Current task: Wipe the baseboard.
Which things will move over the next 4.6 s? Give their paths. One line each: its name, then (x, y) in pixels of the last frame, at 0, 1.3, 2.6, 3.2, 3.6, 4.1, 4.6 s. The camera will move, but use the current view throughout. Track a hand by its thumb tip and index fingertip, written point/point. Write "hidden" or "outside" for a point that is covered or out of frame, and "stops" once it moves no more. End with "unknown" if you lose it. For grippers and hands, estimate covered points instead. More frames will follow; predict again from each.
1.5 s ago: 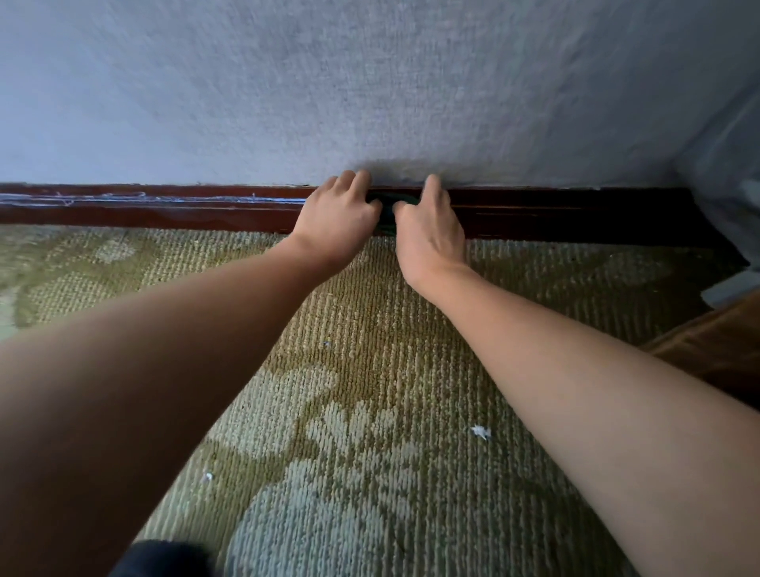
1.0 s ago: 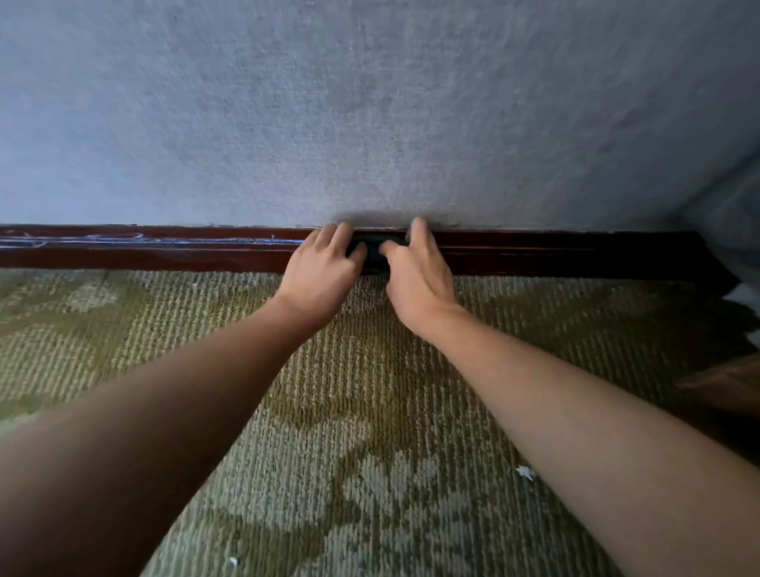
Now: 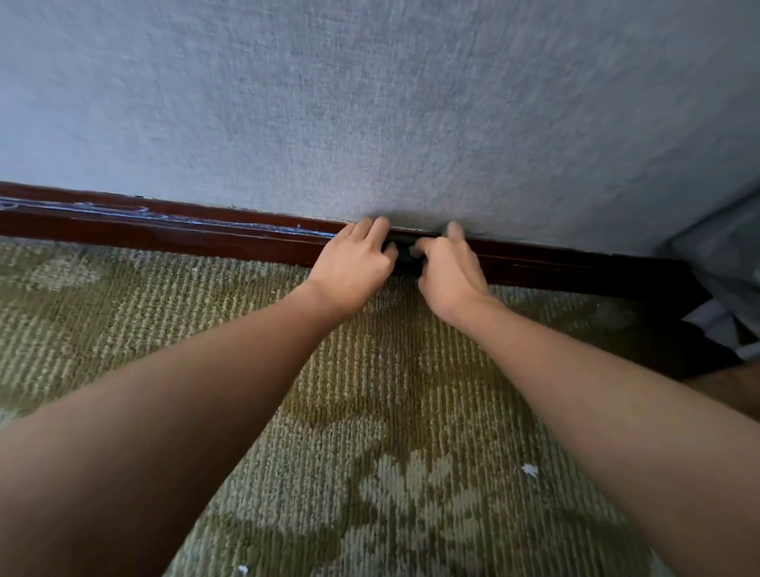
dark green cleaning cloth: (405, 253) (374, 264) (368, 260) (375, 251) (368, 253) (352, 267) (358, 260)
left hand: (357, 278)/(369, 262) (314, 287)/(332, 269) (317, 269)/(331, 252) (335, 248)/(355, 226) (331, 249)/(344, 234) (311, 272)/(321, 257) (311, 287)/(322, 276)
right hand: (424, 266)/(419, 248) (396, 283)/(383, 259) (390, 279)/(376, 254) (399, 266)/(388, 241) (395, 270)/(382, 248) (381, 280)/(369, 257) (382, 277)/(368, 252)

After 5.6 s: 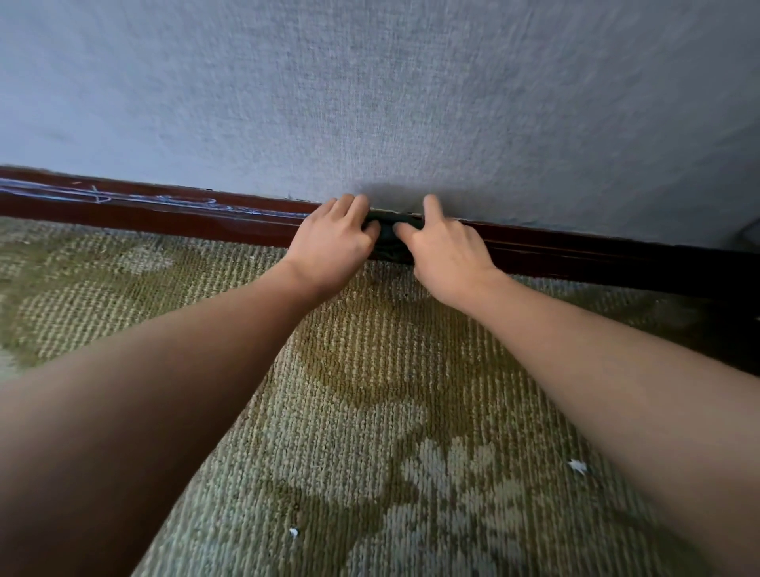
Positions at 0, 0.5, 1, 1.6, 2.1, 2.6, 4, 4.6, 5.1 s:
dark green cleaning cloth: (388, 236) (384, 232) (381, 236) (378, 235) (371, 238) (362, 233) (369, 235) (390, 239) (363, 238)
left hand: (344, 248)/(356, 229) (348, 228)/(364, 209) (347, 234)/(364, 219) (347, 229)/(363, 211) (340, 234)/(359, 221) (328, 230)/(347, 214) (332, 237)/(351, 221) (359, 238)/(368, 222) (327, 235)/(343, 218)
right hand: (423, 245)/(405, 224) (413, 240)/(399, 219) (412, 245)/(395, 226) (407, 241)/(386, 219) (398, 249)/(378, 228) (392, 246)/(370, 220) (399, 249)/(381, 225) (417, 251)/(399, 222) (395, 253)/(372, 220)

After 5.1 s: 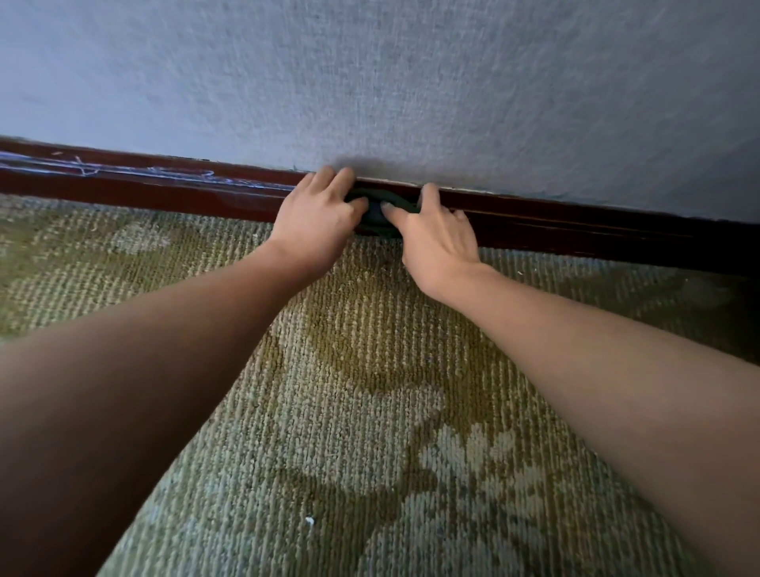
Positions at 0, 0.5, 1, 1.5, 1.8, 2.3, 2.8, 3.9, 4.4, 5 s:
dark green cleaning cloth: (376, 213) (429, 218) (397, 214) (380, 212) (366, 211) (359, 209) (343, 208) (322, 205) (317, 204) (320, 215)
left hand: (337, 210)/(354, 192) (378, 230)/(394, 208) (356, 212)/(372, 195) (338, 212)/(358, 186) (324, 206)/(344, 188) (308, 212)/(329, 193) (290, 213)/(314, 190) (281, 205)/(301, 187) (278, 199)/(295, 184) (284, 221)/(296, 209)
right hand: (411, 230)/(386, 193) (459, 239)/(436, 195) (429, 230)/(405, 203) (419, 228)/(391, 194) (398, 232)/(374, 203) (394, 226)/(369, 197) (378, 231)/(348, 196) (359, 224)/(326, 191) (362, 223)/(327, 188) (359, 232)/(331, 202)

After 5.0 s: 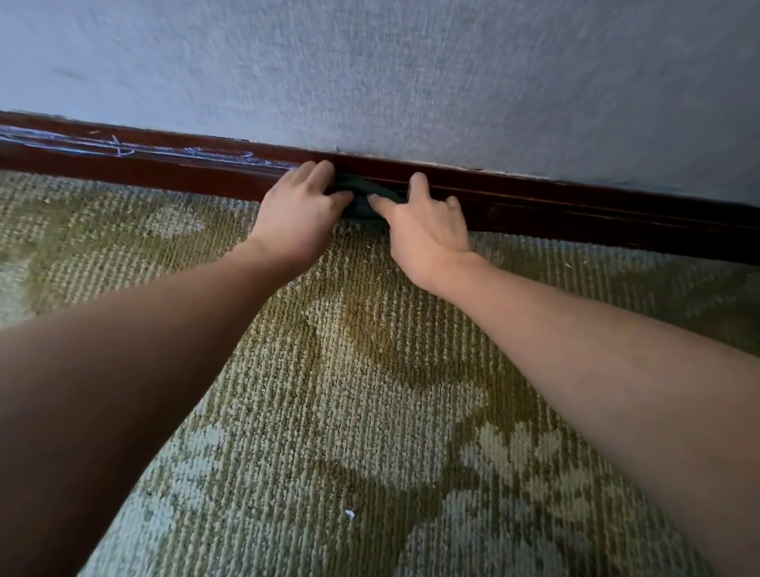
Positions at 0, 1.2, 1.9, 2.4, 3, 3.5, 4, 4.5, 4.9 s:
dark green cleaning cloth: (361, 200) (362, 204) (341, 196) (334, 188) (336, 184) (338, 205) (347, 186) (340, 180) (332, 185)
left hand: (324, 206)/(336, 194) (323, 205)/(343, 187) (295, 189)/(322, 163) (290, 190)/(311, 162) (291, 182)/(312, 157) (300, 204)/(320, 182) (310, 182)/(328, 164) (295, 179)/(317, 154) (292, 181)/(309, 164)
right hand: (402, 218)/(372, 185) (405, 221)/(372, 185) (389, 205)/(353, 171) (373, 208)/(339, 164) (378, 201)/(343, 157) (376, 217)/(341, 183) (387, 195)/(349, 158) (382, 189)/(344, 148) (376, 198)/(334, 158)

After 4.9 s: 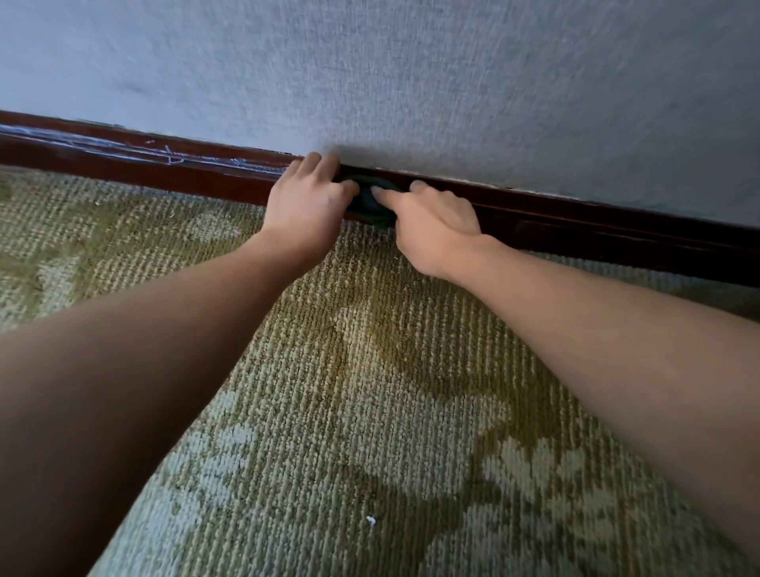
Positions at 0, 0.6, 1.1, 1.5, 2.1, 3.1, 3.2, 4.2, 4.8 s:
dark green cleaning cloth: (367, 199) (356, 196) (344, 195) (340, 216) (384, 205) (315, 187) (315, 183) (317, 187) (309, 190)
left hand: (330, 194)/(345, 178) (316, 193)/(330, 177) (298, 199)/(314, 179) (304, 222)/(314, 219) (347, 207)/(359, 208) (265, 184)/(275, 182) (261, 187)/(277, 177) (263, 218)/(281, 193) (272, 190)/(300, 162)
right hand: (408, 212)/(370, 173) (393, 213)/(358, 174) (381, 214)/(348, 172) (370, 233)/(343, 194) (409, 221)/(385, 184) (335, 199)/(318, 166) (338, 196)/(320, 161) (338, 201)/(323, 167) (328, 205)/(317, 169)

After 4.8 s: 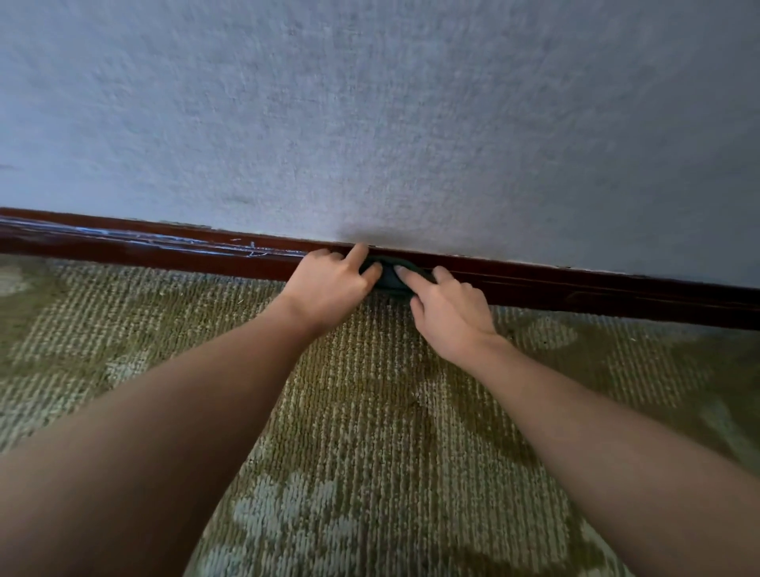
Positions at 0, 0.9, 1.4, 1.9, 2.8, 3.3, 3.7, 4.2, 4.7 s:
dark green cleaning cloth: (389, 276) (373, 278) (372, 275) (371, 282) (351, 287) (343, 267) (339, 270) (333, 266) (321, 267)
left hand: (355, 278)/(378, 251) (330, 287)/(355, 258) (331, 282)/(357, 254) (331, 287)/(353, 262) (316, 288)/(338, 263) (306, 269)/(327, 244) (304, 274)/(320, 260) (298, 269)/(316, 250) (286, 269)/(305, 253)
right hand: (410, 289)/(394, 257) (397, 289)/(380, 254) (395, 287)/(375, 251) (393, 294)/(375, 258) (380, 292)/(356, 265) (371, 275)/(348, 243) (365, 278)/(342, 248) (358, 272)/(340, 243) (343, 271)/(326, 245)

